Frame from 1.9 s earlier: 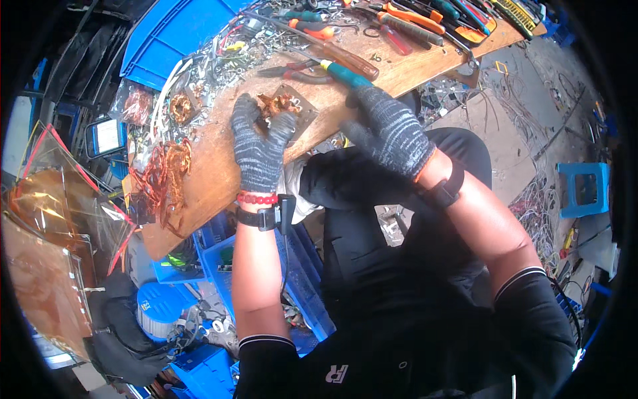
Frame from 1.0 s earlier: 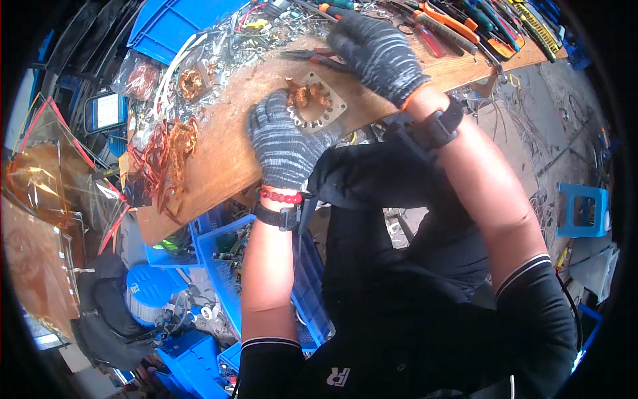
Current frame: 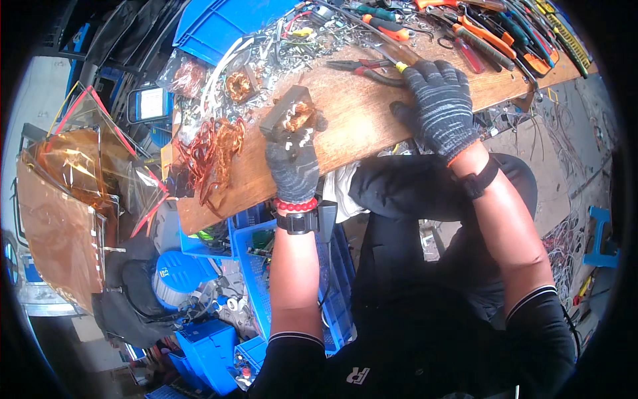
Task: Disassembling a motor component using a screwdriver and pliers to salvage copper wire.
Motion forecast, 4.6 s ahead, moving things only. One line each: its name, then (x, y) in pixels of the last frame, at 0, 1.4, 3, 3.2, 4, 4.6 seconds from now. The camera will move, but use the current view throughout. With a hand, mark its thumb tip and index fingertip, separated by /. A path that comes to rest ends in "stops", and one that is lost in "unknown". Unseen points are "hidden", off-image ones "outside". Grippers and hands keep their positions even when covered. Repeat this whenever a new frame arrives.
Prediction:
square metal motor stator with copper windings: (291, 117) (284, 116) hidden hidden hidden (335, 115)
screwdriver with green and yellow handle: (402, 68) (378, 114) hidden hidden hidden hidden
needle-nose pliers with red and black handles: (363, 69) (396, 10) hidden hidden hidden hidden
left hand: (287, 133)/(285, 108) (248, 138)/(285, 101) (256, 119)/(276, 87) (308, 118)/(302, 96) (320, 106)/(312, 89) (351, 135)/(323, 100)
right hand: (400, 103)/(407, 71) (484, 41)/outside (361, 100)/(361, 72) (332, 129)/(323, 86) (495, 139)/(491, 121) (449, 170)/(451, 167)

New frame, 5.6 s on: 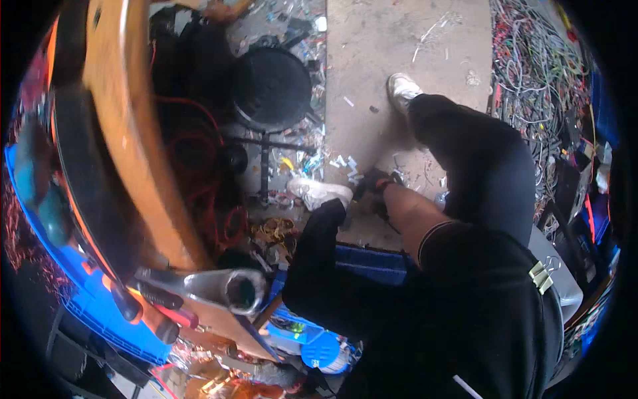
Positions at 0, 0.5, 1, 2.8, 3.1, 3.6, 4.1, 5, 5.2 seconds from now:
square metal motor stator with copper windings: hidden hidden hidden (248, 337) (246, 352) outside (263, 351) (297, 395) (290, 379)
screwdriver with green and yellow handle: hidden hidden hidden (376, 173) (386, 265) (337, 375) (356, 393) outside outside
left hand: (181, 312)/(180, 285) (161, 265)/(161, 240) (157, 247)/(159, 225) (270, 324)/(233, 347) (269, 350)/(233, 351) outside/(259, 395) (291, 343)/(269, 355) (331, 386)/outside (316, 382)/(265, 374)
right hand: (372, 126)/(371, 124) (400, 86)/(400, 91) (368, 153)/(369, 150) (369, 181)/(364, 181) (369, 270)/(352, 260) (366, 385)/(330, 365) (379, 391)/(349, 394) outside outside

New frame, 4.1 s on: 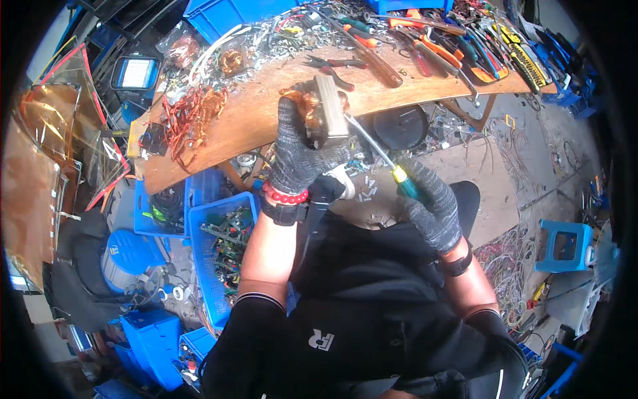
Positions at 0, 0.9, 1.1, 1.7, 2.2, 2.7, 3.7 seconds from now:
square metal motor stator with copper windings: (327, 110) (358, 126) (352, 124) (339, 118) (351, 114) (345, 115) (344, 111)
screwdriver with green and yellow handle: (400, 176) (424, 162) (422, 161) (421, 139) (410, 125) (414, 131) (426, 123)
left hand: (326, 139)/(329, 114) (365, 163)/(348, 98) (354, 150)/(345, 102) (353, 156)/(340, 104) (358, 151)/(336, 93) (342, 142)/(351, 98) (381, 153)/(367, 113)
right hand: (405, 200)/(402, 166) (437, 187)/(426, 147) (436, 188)/(426, 147) (460, 165)/(431, 126) (430, 168)/(437, 130) (454, 204)/(465, 159) (434, 169)/(430, 106)

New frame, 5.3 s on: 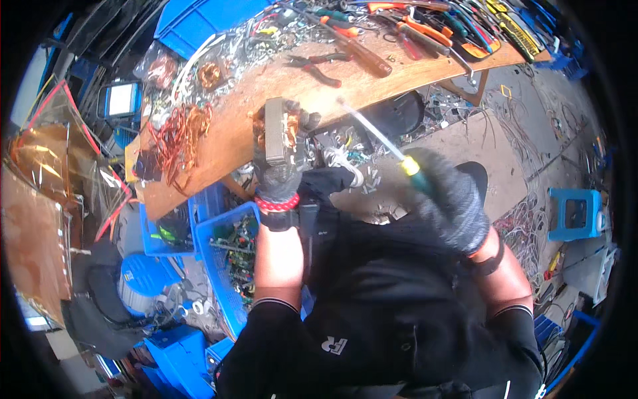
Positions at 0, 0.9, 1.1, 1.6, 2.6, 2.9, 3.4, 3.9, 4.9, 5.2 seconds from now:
square metal motor stator with copper windings: (279, 130) (346, 168) (351, 170) (344, 139) (330, 162) (327, 168) (334, 161) (322, 146) (327, 146) (322, 153)
screwdriver with green and yellow handle: (410, 167) (446, 159) (434, 165) (422, 177) (398, 210) (400, 218) (401, 202) (413, 181) (424, 182) (421, 193)
left hand: (260, 140)/(275, 102) (337, 174)/(339, 138) (310, 160)/(360, 146) (342, 151)/(335, 110) (299, 148)/(345, 142) (282, 162)/(324, 141) (327, 188)/(333, 133) (293, 137)/(330, 123) (302, 142)/(325, 122) (294, 140)/(327, 128)
right hand: (410, 196)/(410, 152) (468, 161)/(446, 140) (451, 172)/(434, 149) (420, 188)/(415, 170) (398, 234)/(393, 222) (405, 236)/(392, 235) (390, 218)/(387, 196) (405, 197)/(399, 184) (417, 201)/(414, 183) (418, 212)/(411, 196)

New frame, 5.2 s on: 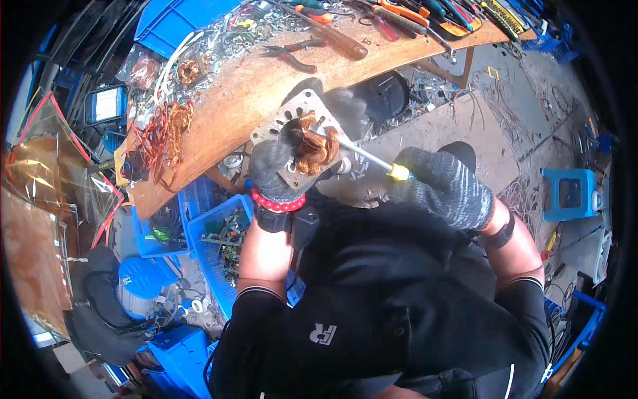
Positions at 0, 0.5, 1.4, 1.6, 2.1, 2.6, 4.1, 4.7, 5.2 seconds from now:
square metal motor stator with copper windings: (300, 140) (293, 128) (291, 70) (283, 76) (274, 158) (306, 71) (307, 74) (310, 83) (314, 78)
screwdriver with green and yellow handle: (400, 173) (376, 158) (355, 90) (339, 106) (344, 145) (337, 104) (348, 101) (355, 106) (346, 122)
left hand: (271, 129)/(303, 115) (265, 133)/(282, 87) (268, 52)/(297, 56) (258, 57)/(285, 52) (239, 58)/(234, 40) (311, 101)/(288, 60) (326, 96)/(311, 60) (328, 111)/(317, 69) (334, 95)/(311, 63)
right hand: (397, 193)/(390, 176) (365, 172)/(370, 153) (352, 116)/(348, 105) (342, 126)/(337, 110) (354, 165)/(348, 142) (335, 127)/(340, 108) (355, 120)/(359, 107) (363, 125)/(362, 107) (344, 137)/(343, 134)

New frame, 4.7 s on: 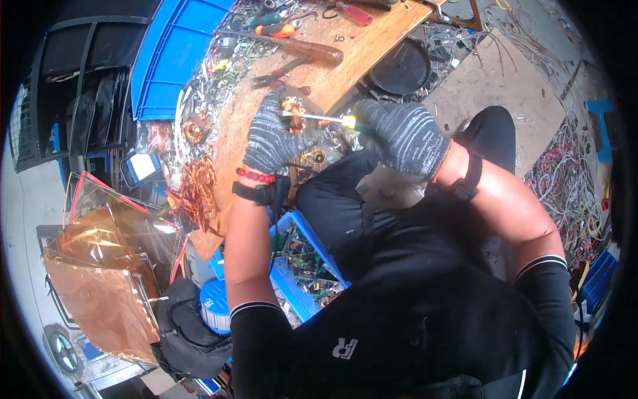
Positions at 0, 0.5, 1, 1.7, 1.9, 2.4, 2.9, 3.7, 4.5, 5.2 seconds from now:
square metal motor stator with copper windings: (298, 111) (301, 103) (295, 106) (297, 107) (297, 105) (298, 111) (304, 117) (249, 125) (271, 127) (276, 122)
screwdriver with green and yellow handle: (349, 122) (345, 140) (331, 161) (317, 162) (311, 163) (346, 144) (357, 131) (379, 141) (308, 25) (308, 25)
needle-nose pliers with red and black handles: (279, 77) (279, 77) (279, 77) (279, 77) (279, 77) (279, 77) (279, 77) (279, 77) (278, 74) (329, 104)
left hand: (326, 133)/(300, 91) (325, 116)/(295, 84) (328, 124)/(297, 82) (288, 99)/(289, 82) (280, 98)/(291, 84) (323, 122)/(298, 86) (333, 131)/(300, 95) (253, 118)/(249, 110) (295, 139)/(256, 113) (298, 134)/(259, 108)
right hand: (364, 139)/(358, 118) (348, 159)/(349, 152) (336, 166)/(325, 167) (311, 174)/(307, 176) (301, 178)/(300, 180) (353, 160)/(347, 141) (361, 142)/(367, 128) (393, 144)/(392, 128) (289, 86)/(294, 68) (347, 122)/(344, 106)

